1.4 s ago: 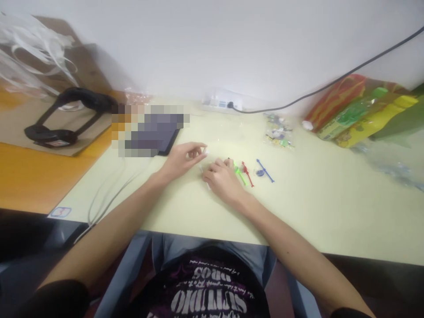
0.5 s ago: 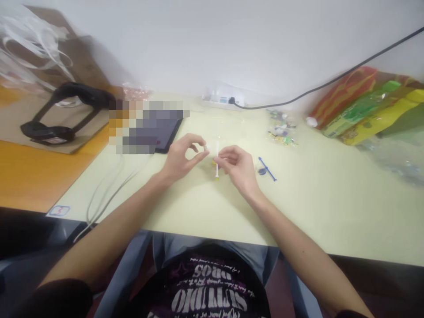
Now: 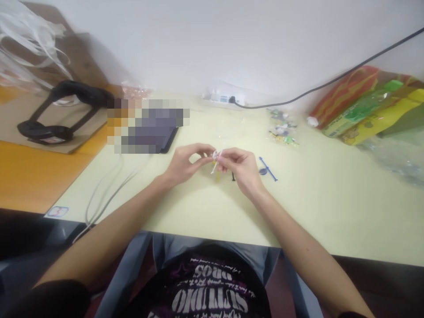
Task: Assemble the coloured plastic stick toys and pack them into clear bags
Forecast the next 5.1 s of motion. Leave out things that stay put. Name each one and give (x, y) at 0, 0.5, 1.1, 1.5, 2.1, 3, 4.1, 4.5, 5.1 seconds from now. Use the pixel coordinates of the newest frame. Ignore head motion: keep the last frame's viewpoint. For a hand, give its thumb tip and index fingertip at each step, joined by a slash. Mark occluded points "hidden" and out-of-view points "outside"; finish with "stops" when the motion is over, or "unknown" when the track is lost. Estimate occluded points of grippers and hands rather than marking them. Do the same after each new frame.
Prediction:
white plastic stick: (216, 163) (214, 164) (216, 166) (215, 168) (203, 161) (202, 163) (202, 163) (202, 163) hidden
white round plastic piece: (215, 155) (213, 158) (214, 160) (214, 162) (205, 156) (205, 157) hidden hidden hidden
yellow plastic stick: (218, 176) (218, 176) (218, 176) (218, 176) (218, 176) (219, 170) (223, 164) (224, 159) (227, 153)
yellow round plastic piece: (214, 163) (214, 163) (214, 163) (214, 163) (214, 163) (214, 163) (212, 162) (208, 149) (219, 147)
left hand: (214, 160)/(215, 154) (213, 162)/(215, 157) (214, 164)/(216, 159) (215, 165)/(216, 161) (204, 159)/(205, 155) (204, 160)/(210, 153) (213, 166)/(214, 162) (209, 153)/(209, 145) (220, 155)/(219, 143)
right hand: (217, 157)/(218, 158) (215, 160)/(217, 161) (215, 161)/(220, 163) (215, 163)/(223, 163) (222, 163)/(223, 163) (219, 166)/(215, 169) (226, 157)/(222, 162) (225, 154)/(225, 156) (225, 152)/(228, 151)

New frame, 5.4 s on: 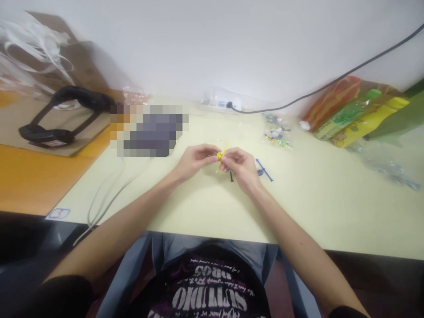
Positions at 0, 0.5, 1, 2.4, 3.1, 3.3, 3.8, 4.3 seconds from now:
yellow plastic stick: (223, 157) (221, 163) (212, 162) (211, 169) stops
yellow round plastic piece: (219, 156) (220, 160) (212, 160) hidden (211, 164) stops
black plastic stick: (231, 177) (231, 177) (231, 177) (229, 171) (226, 169) (227, 160) stops
black round plastic piece: (226, 168) (226, 168) (226, 168) (211, 153) (215, 150) (218, 154) (224, 161) (224, 161)
left hand: (220, 160)/(221, 154) (221, 164)/(221, 158) (213, 165)/(215, 160) (214, 157)/(215, 151) (216, 156)/(217, 150) (219, 158)/(220, 152) (223, 165)/(223, 158) (223, 164)/(223, 158)
right hand: (221, 157)/(223, 157) (220, 160)/(226, 162) (227, 164)/(228, 161) (226, 168)/(230, 168) (228, 166)/(227, 169) (228, 159)/(228, 162) (223, 162)/(229, 161) (225, 162)/(228, 162)

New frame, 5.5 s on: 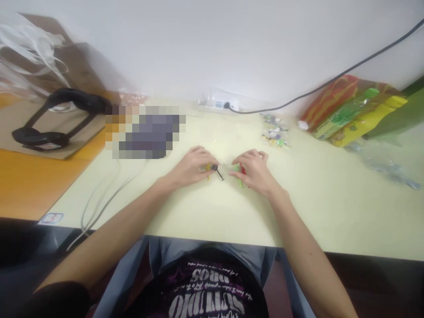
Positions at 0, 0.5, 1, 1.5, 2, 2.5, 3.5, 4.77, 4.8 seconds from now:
green plastic stick: (241, 183) (241, 183) (241, 183) (241, 183) (241, 183) (239, 181) (237, 177) (225, 175) (225, 175)
green round plastic piece: (235, 169) (234, 169) (221, 171) (216, 163) (216, 164) (216, 165) (217, 166) (223, 169) (223, 169)
left hand: (214, 170)/(219, 167) (212, 172)/(223, 168) (220, 172)/(222, 170) (214, 165)/(218, 163) (220, 171)/(207, 169) (221, 173)/(218, 159) (221, 172)/(221, 166) (224, 177)/(222, 167) (224, 177)/(223, 168)
right hand: (230, 170)/(233, 168) (232, 172)/(232, 168) (221, 170)/(226, 164) (233, 171)/(238, 175) (238, 162)/(241, 168) (238, 168)/(242, 172) (234, 168)/(237, 174) (226, 171)/(227, 168) (226, 171)/(227, 168)

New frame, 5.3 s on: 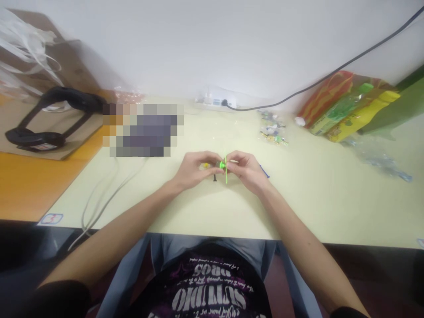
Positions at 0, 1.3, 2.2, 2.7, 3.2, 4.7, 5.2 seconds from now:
green plastic stick: (226, 170) (225, 157) (221, 171) (222, 171) (222, 172) (222, 172) hidden
green round plastic piece: (223, 165) (224, 155) (221, 163) stops
red plastic stick: (247, 174) (247, 174) (247, 174) (247, 174) (247, 173) (247, 150) (243, 154)
red round plastic piece: hidden hidden (244, 164) (235, 164) (223, 156) (226, 155) (238, 163)
left hand: (223, 173)/(222, 164) (226, 163)/(224, 154) (223, 169)/(224, 166) (230, 169)/(229, 169) (220, 162)/(220, 165) (228, 160)/(230, 155) (240, 167)/(243, 159)
right hand: (224, 165)/(226, 164) (229, 154)/(235, 159) (240, 168)/(240, 166) (230, 165)/(236, 164) (241, 166)/(243, 164) (246, 151)/(248, 140) (240, 158)/(241, 157)

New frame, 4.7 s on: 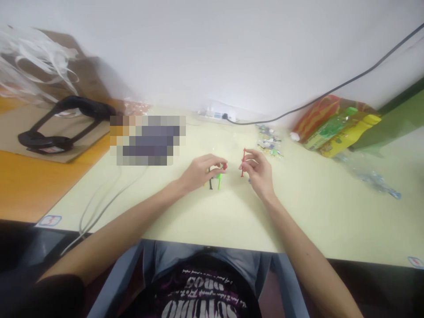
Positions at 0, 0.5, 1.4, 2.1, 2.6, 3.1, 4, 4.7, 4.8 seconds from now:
red plastic stick: (243, 163) (239, 167) (238, 171) (240, 172) (241, 170) (233, 178) hidden hidden hidden
red round plastic piece: (225, 166) (236, 174) (236, 173) (238, 171) (238, 170) (232, 176) hidden hidden hidden
blue round plastic piece: (251, 180) (251, 180) (251, 180) (251, 180) (251, 180) (251, 180) (246, 184) (237, 168) (238, 169)
left hand: (226, 171)/(228, 165) (236, 178)/(240, 170) (238, 180)/(236, 172) (239, 176)/(236, 168) (241, 175)/(239, 170) (234, 181)/(233, 177) (243, 188)/(245, 188) (236, 174)/(239, 167) (237, 175)/(239, 166)
right hand: (243, 163)/(245, 153) (237, 170)/(238, 168) (238, 173)/(238, 170) (240, 172)/(240, 171) (254, 164)/(259, 165) (256, 177)/(256, 176) (245, 189)/(245, 187) (248, 171)/(250, 172) (245, 172)/(246, 171)

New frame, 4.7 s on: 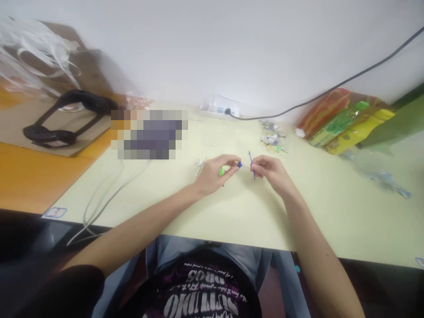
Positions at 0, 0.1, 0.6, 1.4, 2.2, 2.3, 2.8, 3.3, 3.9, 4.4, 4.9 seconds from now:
blue plastic stick: (252, 165) (248, 166) (244, 169) (243, 172) (239, 177) stops
blue round plastic piece: (239, 164) (240, 165) (242, 168) (241, 172) (238, 176) (238, 176) (238, 176) (238, 176) (238, 176) (238, 176) hidden
left hand: (239, 170)/(241, 162) (239, 170)/(241, 162) (240, 172)/(242, 167) (240, 174)/(242, 170) (202, 147)/(206, 141) (203, 147)/(207, 140) (199, 148)/(202, 146) (196, 149)/(197, 153) (190, 140)/(192, 142) (200, 147)/(202, 144) (208, 152)/(211, 146)
right hand: (250, 167)/(252, 169) (248, 167)/(249, 167) (243, 171)/(245, 170) (242, 174)/(245, 172) (247, 163)/(247, 164) (246, 161)/(246, 164) (248, 156)/(247, 162) (229, 160)/(229, 166) (226, 147)/(225, 138) (225, 145)/(222, 147) (214, 148)/(211, 150)

